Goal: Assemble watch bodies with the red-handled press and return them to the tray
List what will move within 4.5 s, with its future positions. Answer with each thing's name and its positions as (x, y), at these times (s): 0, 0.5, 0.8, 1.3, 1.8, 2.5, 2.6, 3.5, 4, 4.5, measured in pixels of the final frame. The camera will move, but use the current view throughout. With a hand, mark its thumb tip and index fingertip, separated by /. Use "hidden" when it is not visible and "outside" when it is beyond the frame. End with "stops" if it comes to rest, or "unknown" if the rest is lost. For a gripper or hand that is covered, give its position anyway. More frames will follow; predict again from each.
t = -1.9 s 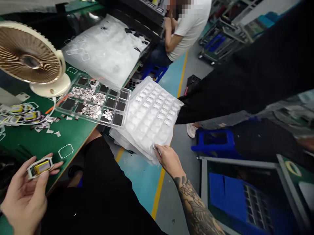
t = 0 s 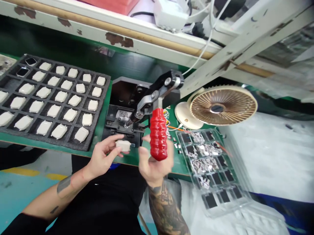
watch body with yellow battery: (123, 148) (121, 143) (128, 148) (132, 145) (118, 141) (123, 147) (128, 147) hidden hidden (129, 148)
white watch back cover: (123, 145) (122, 142) (127, 145) (155, 146) (159, 140) stops
black tweezers: hidden (141, 141) (141, 141) (141, 141) (141, 138) (154, 152) (158, 163) (156, 154) (162, 161) (178, 137)
left hand: (122, 147)/(125, 138) (122, 151)/(123, 135) (125, 152)/(129, 141) (127, 156)/(128, 139) (124, 146)/(123, 136) (126, 150)/(128, 147) (129, 151)/(131, 143) (133, 153)/(134, 140) (129, 146)/(131, 138) (130, 150)/(130, 144)
right hand: (140, 145)/(142, 137) (147, 148)/(156, 134) (130, 154)/(127, 149) (156, 147)/(154, 143) (145, 149)/(143, 139) (154, 155)/(155, 153) (151, 158)/(152, 157) (149, 155)/(146, 153) (166, 160)/(162, 159) (176, 136)/(175, 130)

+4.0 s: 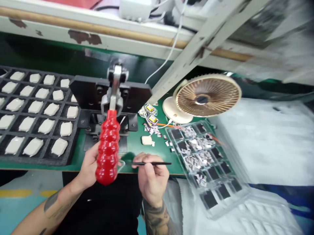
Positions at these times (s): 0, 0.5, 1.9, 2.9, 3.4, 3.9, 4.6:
watch body with yellow battery: hidden (114, 153) (116, 155) (117, 158) (113, 160) (85, 156) (91, 150)
white watch back cover: (147, 140) (147, 140) (117, 153) (119, 156) (115, 157) (91, 152) (94, 148)
black tweezers: (148, 163) (160, 135) hidden hidden hidden (129, 143) (129, 143)
red press handle: (108, 148) (108, 148) (108, 148) (108, 148) (108, 148) (120, 143) (132, 112)
left hand: (111, 151)/(115, 142) (114, 155)/(115, 149) (115, 161)/(115, 148) (114, 160)/(121, 149) (111, 164)/(118, 156) (90, 162)/(91, 147) (88, 155)/(93, 140)
right hand: (151, 162)/(147, 162) (159, 134)/(156, 128) (119, 161)/(115, 153) (122, 156)/(119, 155) (119, 158)/(115, 160) (103, 170)/(101, 132) (111, 140)/(102, 133)

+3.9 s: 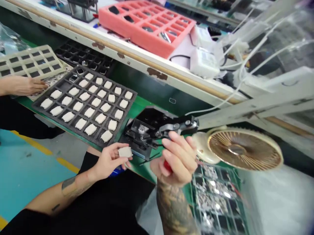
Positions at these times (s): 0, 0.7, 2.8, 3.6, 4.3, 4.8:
watch body with yellow battery: (74, 79) (74, 79) (74, 79) (63, 83) (59, 90) (51, 96)
watch body with yellow battery: (80, 71) (80, 71) hidden (61, 76) (58, 81) (50, 87)
red press handle: (169, 160) (166, 146) stops
gray foam tray of white watch bodies: (87, 106) (87, 106) (87, 106) (83, 115) (79, 127) (76, 135)
black foam tray of dark watch bodies: (86, 57) (86, 57) (86, 57) (86, 57) (86, 57) (91, 65)
left hand: (131, 160)/(128, 148) (125, 154)/(131, 144) (63, 90)/(64, 88) (49, 120)/(48, 122) (54, 143)/(58, 128) unknown
right hand: (163, 171)/(161, 148) (139, 149)/(133, 140) (106, 159)/(108, 144) (99, 131)/(103, 130) (84, 115)/(87, 103) (92, 79)/(92, 71)

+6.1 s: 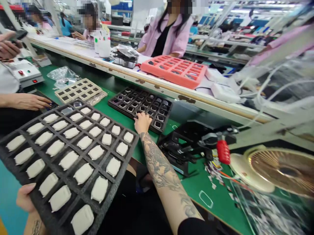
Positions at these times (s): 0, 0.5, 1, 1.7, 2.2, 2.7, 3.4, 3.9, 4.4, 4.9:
watch body with yellow battery: (92, 102) (90, 91) (119, 94) (119, 96) (147, 131) (199, 195) (183, 168) (182, 167) (183, 167) (184, 171)
watch body with yellow battery: (98, 97) (95, 86) (123, 92) (122, 93) (122, 93) (122, 93) (122, 93) (122, 93) (122, 93) hidden
black tweezers: (189, 175) (189, 175) (189, 175) (189, 175) (186, 180) (183, 184) (201, 185) (199, 181) (218, 196) (259, 201)
gray foam tray of white watch bodies: (101, 137) (93, 126) (132, 123) (136, 128) (128, 119) stops
black foam tray of dark watch bodies: (141, 108) (123, 114) (98, 122) hidden hidden hidden hidden hidden hidden hidden

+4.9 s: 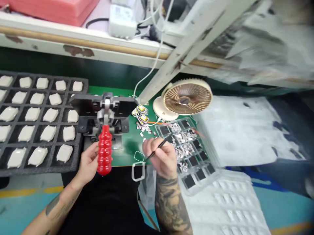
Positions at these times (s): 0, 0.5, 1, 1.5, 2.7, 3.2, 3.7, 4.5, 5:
watch body with yellow battery: (107, 150) (111, 151) (118, 158) (119, 154) (114, 154) (131, 162) (129, 158) (123, 155) (118, 155)
white watch back cover: hidden hidden hidden hidden hidden hidden (237, 206) (123, 153) (118, 153)
black tweezers: (158, 148) (132, 139) (127, 139) stops
clear plastic tray of black pads: (189, 151) (189, 151) (187, 145) (187, 151) stops
left hand: (106, 151)/(106, 142) (109, 155)/(105, 149) (116, 162)/(119, 155) (119, 158)/(120, 154) (114, 156)/(108, 150) (131, 166)/(127, 149) (131, 162)/(125, 149) (121, 157)/(124, 152) (119, 158)/(122, 147)
right hand: (154, 149)/(150, 151) (122, 148)/(126, 134) (177, 152)/(172, 149) (167, 152)/(166, 151) (136, 178)/(135, 168) (224, 207)/(224, 200) (239, 207)/(244, 202) (127, 156)/(125, 151) unknown

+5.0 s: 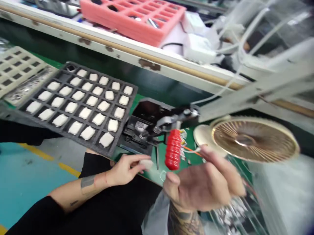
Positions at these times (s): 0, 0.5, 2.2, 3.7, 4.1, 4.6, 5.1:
watch body with yellow battery: hidden (135, 138) (105, 141) hidden hidden hidden hidden
white watch back cover: hidden (134, 137) (104, 139) hidden hidden hidden hidden
watch body with yellow battery: (146, 165) (136, 164) (132, 137) hidden hidden hidden hidden
white watch back cover: (146, 163) (136, 162) (132, 136) hidden hidden hidden hidden
watch body with yellow battery: (71, 68) (71, 68) (71, 68) (102, 137) (136, 158) hidden hidden
black tweezers: (157, 157) (157, 157) (157, 157) (166, 156) (178, 180) (171, 174) (173, 175)
red press handle: (173, 149) (173, 149) hidden (158, 156) stops
left hand: (148, 169)/(151, 160) (133, 167)/(138, 157) (106, 141)/(109, 131) (115, 151)/(123, 138) (145, 164)/(146, 153) (145, 167)/(148, 155) (146, 165)/(146, 152)

